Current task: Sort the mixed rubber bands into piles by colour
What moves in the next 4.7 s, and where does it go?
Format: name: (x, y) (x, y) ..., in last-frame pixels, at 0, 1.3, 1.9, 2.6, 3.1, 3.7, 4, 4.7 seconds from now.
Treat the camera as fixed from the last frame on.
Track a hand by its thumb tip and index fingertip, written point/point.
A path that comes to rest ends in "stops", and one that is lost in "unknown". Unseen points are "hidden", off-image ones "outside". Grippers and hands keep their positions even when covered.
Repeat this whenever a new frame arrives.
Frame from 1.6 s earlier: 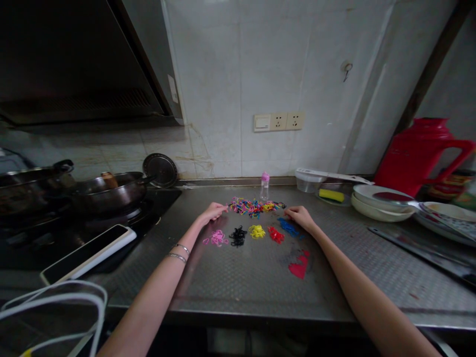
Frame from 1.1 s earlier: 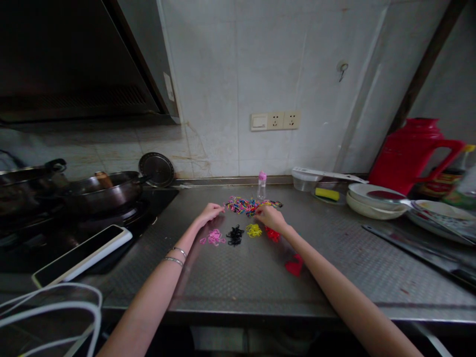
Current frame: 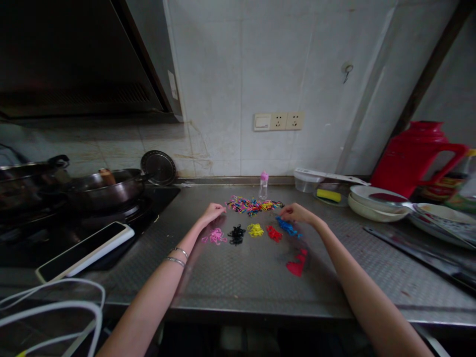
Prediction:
pink rubber band: hidden (228, 206) (225, 204) (214, 228) hidden hidden hidden hidden
left hand: (225, 209)/(226, 213) (230, 208)/(229, 208) (224, 206)/(224, 207) (214, 227)/(215, 228) (229, 197)/(230, 198) (227, 192)/(228, 194) (223, 194)/(225, 195) (246, 208)/(249, 209)
right hand: (282, 218)/(280, 217) (287, 211)/(285, 214) (287, 211)/(286, 215) (274, 214)/(270, 214) (258, 216)/(252, 215) (258, 211)/(251, 210) (258, 218)/(250, 218) (270, 204)/(265, 204)

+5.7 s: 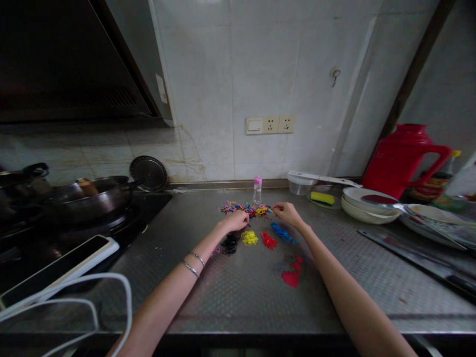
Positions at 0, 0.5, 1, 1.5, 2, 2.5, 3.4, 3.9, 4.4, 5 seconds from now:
blue rubber band: (248, 221) (274, 223) hidden hidden hidden hidden hidden hidden hidden hidden
pink rubber band: hidden hidden hidden hidden hidden hidden hidden (220, 212) (220, 212) (213, 233)
left hand: (246, 224)/(248, 225) (272, 222)/(273, 223) (247, 201)/(247, 200) (215, 192)/(218, 192) (218, 204)/(221, 204) (218, 203)/(221, 203) (217, 212)/(218, 210) (220, 211)/(220, 212) (220, 210)/(221, 212) (211, 231)/(213, 232)
right hand: (275, 210)/(271, 211) (286, 209)/(283, 209) (283, 210)/(282, 208) (279, 211)/(280, 211) (282, 212)/(282, 212) (252, 207)/(251, 207) (265, 198)/(263, 199) (266, 202)/(263, 202) (264, 205)/(261, 205) (263, 207)/(261, 207)

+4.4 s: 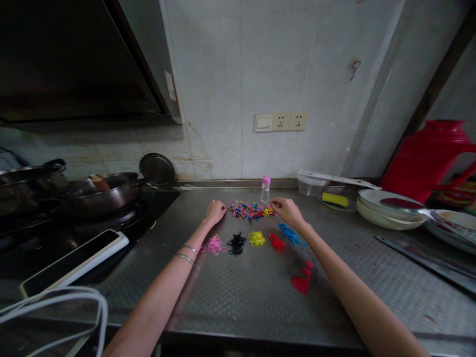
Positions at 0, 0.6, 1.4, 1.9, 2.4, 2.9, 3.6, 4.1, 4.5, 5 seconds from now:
pink rubber band: (226, 210) (219, 231) (216, 238) hidden hidden hidden hidden hidden hidden hidden
red rubber band: hidden hidden hidden hidden hidden hidden (273, 206) (265, 203) (253, 209) (253, 210)
left hand: (226, 209)/(228, 211) (218, 229)/(219, 231) (218, 235)/(217, 236) (243, 226)/(242, 227) (255, 213)/(254, 215) (235, 204)/(234, 207) (233, 207)/(231, 211) (239, 208)/(239, 208) (252, 210)/(252, 209) (250, 210)/(251, 211)
right hand: (272, 205)/(270, 205) (271, 207)/(269, 207) (270, 210)/(268, 210) (272, 210)/(270, 209) (277, 212)/(274, 211) (273, 215)/(271, 214) (274, 206)/(273, 206) (266, 204)/(265, 205) (252, 211)/(251, 214) (255, 210)/(253, 212)

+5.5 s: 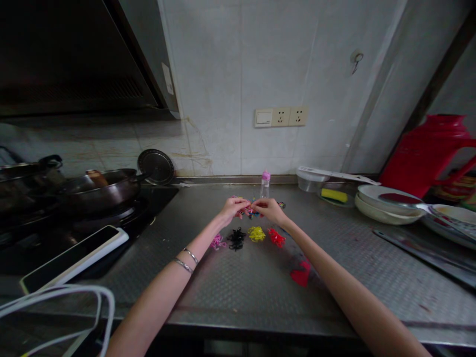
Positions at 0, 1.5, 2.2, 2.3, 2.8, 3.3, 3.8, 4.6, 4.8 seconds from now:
yellow rubber band: (251, 205) (253, 205) (251, 205) (251, 206) (254, 217) (253, 224) hidden hidden hidden
red rubber band: (252, 205) (254, 205) (253, 205) (253, 206) (272, 212) (273, 224) hidden hidden hidden
left hand: (250, 204)/(251, 205) (252, 208)/(253, 205) (251, 206)/(251, 206) (250, 206)/(250, 206) (254, 216)/(253, 217) (253, 223)/(252, 223) (237, 204)/(237, 205) (230, 203)/(231, 205) (230, 206)/(230, 208)
right hand: (252, 207)/(250, 209) (254, 205)/(253, 206) (253, 206)/(251, 207) (254, 205)/(253, 206) (274, 213)/(272, 214) (277, 221)/(274, 223) (275, 212)/(272, 211) (264, 206)/(260, 203) (249, 218)/(242, 215)

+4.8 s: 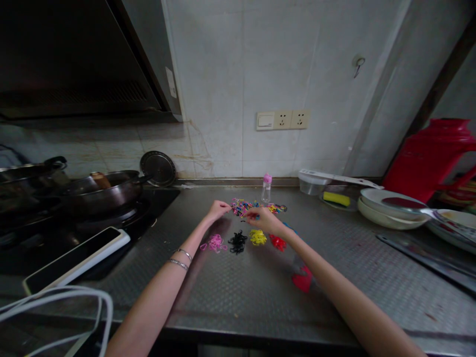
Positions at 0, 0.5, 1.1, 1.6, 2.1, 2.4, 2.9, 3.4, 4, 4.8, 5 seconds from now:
pink rubber band: hidden hidden hidden (232, 205) (231, 207) (235, 208) (247, 211) (222, 216) (214, 229) hidden hidden
red rubber band: hidden hidden hidden hidden (269, 209) (258, 210) (249, 211) (265, 209) (274, 220) hidden hidden
left hand: (232, 208)/(232, 210) (231, 211)/(233, 211) (235, 212)/(234, 213) (233, 205)/(233, 207) (232, 207)/(231, 209) (235, 207)/(235, 209) (247, 212)/(247, 213) (218, 215)/(218, 217) (213, 229)/(210, 227) (219, 174)/(220, 176) (221, 174)/(222, 176)
right hand: (250, 220)/(243, 218) (259, 212)/(254, 210) (275, 209)/(270, 206) (274, 210)/(270, 207) (272, 212)/(268, 211) (260, 214)/(255, 210) (249, 218)/(245, 211) (269, 213)/(265, 211) (279, 220)/(273, 220) (278, 206)/(274, 206) (276, 208)/(274, 208)

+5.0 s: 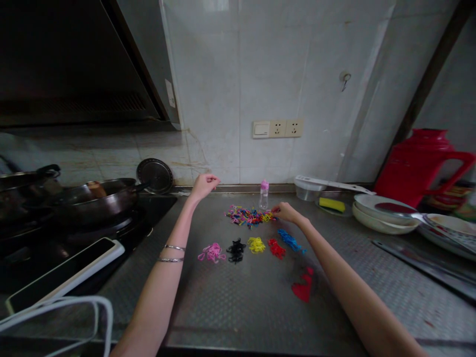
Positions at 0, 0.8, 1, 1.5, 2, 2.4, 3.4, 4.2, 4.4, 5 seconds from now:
yellow rubber band: (272, 213) (274, 201) (268, 199) (257, 215) (258, 241) hidden hidden hidden hidden hidden
pink rubber band: hidden hidden (235, 206) (232, 206) (233, 207) (231, 211) (225, 212) (214, 238) (211, 242) hidden
left hand: (220, 181)/(220, 183) (231, 186)/(231, 189) (242, 198)/(243, 197) (239, 201)/(241, 200) (237, 199)/(236, 201) (231, 213)/(232, 214) (224, 212)/(223, 214) (214, 239)/(214, 235) (217, 239)/(214, 236) (224, 214)/(218, 220)
right hand: (274, 215)/(272, 215) (278, 202)/(275, 202) (273, 200)/(270, 200) (262, 217)/(258, 219) (263, 231)/(259, 234) (278, 213)/(273, 214) (267, 218)/(264, 219) (259, 220)/(257, 221) (260, 220)/(257, 221) (266, 213)/(264, 214)

